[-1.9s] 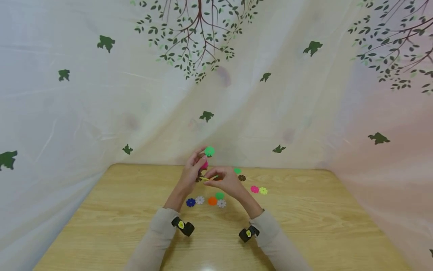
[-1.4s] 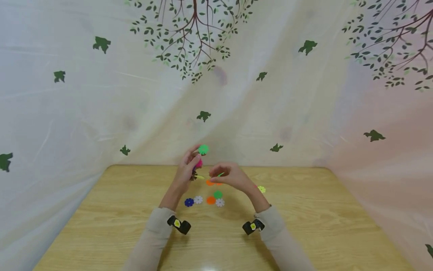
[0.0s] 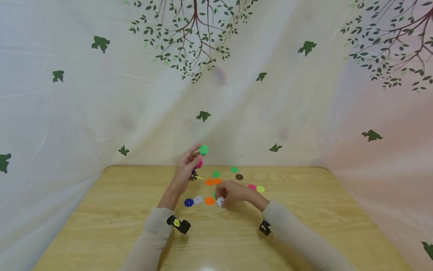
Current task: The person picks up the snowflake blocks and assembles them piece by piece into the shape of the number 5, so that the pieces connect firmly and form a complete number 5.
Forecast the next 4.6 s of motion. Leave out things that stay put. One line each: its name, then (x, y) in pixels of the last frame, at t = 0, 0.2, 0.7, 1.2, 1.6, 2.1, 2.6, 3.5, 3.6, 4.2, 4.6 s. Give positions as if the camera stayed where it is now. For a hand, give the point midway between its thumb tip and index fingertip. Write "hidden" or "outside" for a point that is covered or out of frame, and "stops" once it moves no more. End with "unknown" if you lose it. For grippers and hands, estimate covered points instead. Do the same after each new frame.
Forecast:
white snowflake block: (221, 201) (217, 195) (216, 176) (212, 176) (211, 177) (210, 175) (208, 175) (209, 175) (209, 174) (212, 172) (213, 172)
right hand: (220, 202) (216, 193) (215, 174) (213, 175) (211, 175) (210, 173) (209, 172) (211, 172) (210, 172) (212, 170) (215, 170)

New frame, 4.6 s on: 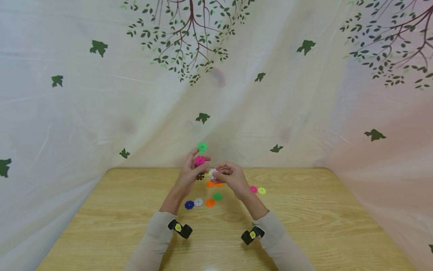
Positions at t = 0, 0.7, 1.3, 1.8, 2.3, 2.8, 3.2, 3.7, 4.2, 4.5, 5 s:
orange snowflake block: (210, 202) (210, 202) (210, 202) (210, 202) (210, 202) (209, 203) (210, 203) (215, 199) (219, 178) (219, 174) (217, 173)
left hand: (206, 154) (213, 172) (211, 172) stops
right hand: (214, 172) (215, 169) (215, 171) (216, 185) (211, 201) (210, 203) (210, 204) (216, 197) (220, 178) (221, 175) (219, 175)

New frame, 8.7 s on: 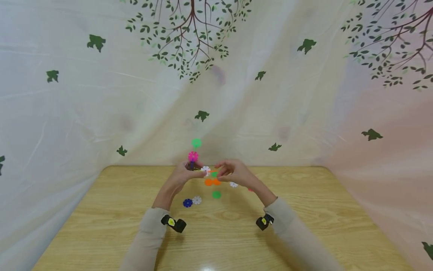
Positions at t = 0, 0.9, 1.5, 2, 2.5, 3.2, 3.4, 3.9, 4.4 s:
green snowflake block: (216, 194) (216, 194) (218, 195) (221, 193) (221, 175) (220, 168) stops
right hand: (217, 174) (216, 195) (219, 196) (221, 192) (222, 174) (221, 167) stops

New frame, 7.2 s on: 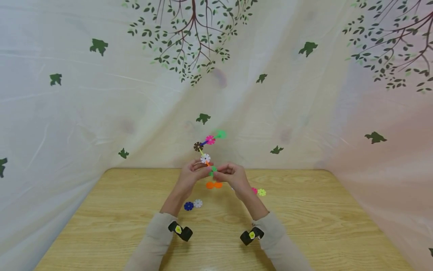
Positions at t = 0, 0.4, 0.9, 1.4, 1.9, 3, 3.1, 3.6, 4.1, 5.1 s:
white snowflake block: (198, 203) (198, 203) (198, 203) (198, 203) (198, 206) (217, 181) (218, 177) (217, 171) stops
right hand: (216, 172) (214, 176) (207, 193) (200, 203) (198, 208) (216, 179) (217, 176) (218, 169) stops

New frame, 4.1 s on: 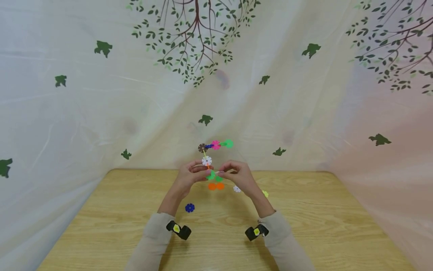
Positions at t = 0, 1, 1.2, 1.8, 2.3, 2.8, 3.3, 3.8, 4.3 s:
blue snowflake block: (190, 208) (190, 208) (190, 208) (190, 208) (190, 208) (190, 208) (190, 208) (195, 210) (213, 198)
right hand: (219, 172) (221, 171) (221, 171) (220, 171) (218, 171) (206, 197) (191, 207) (197, 209) (214, 195)

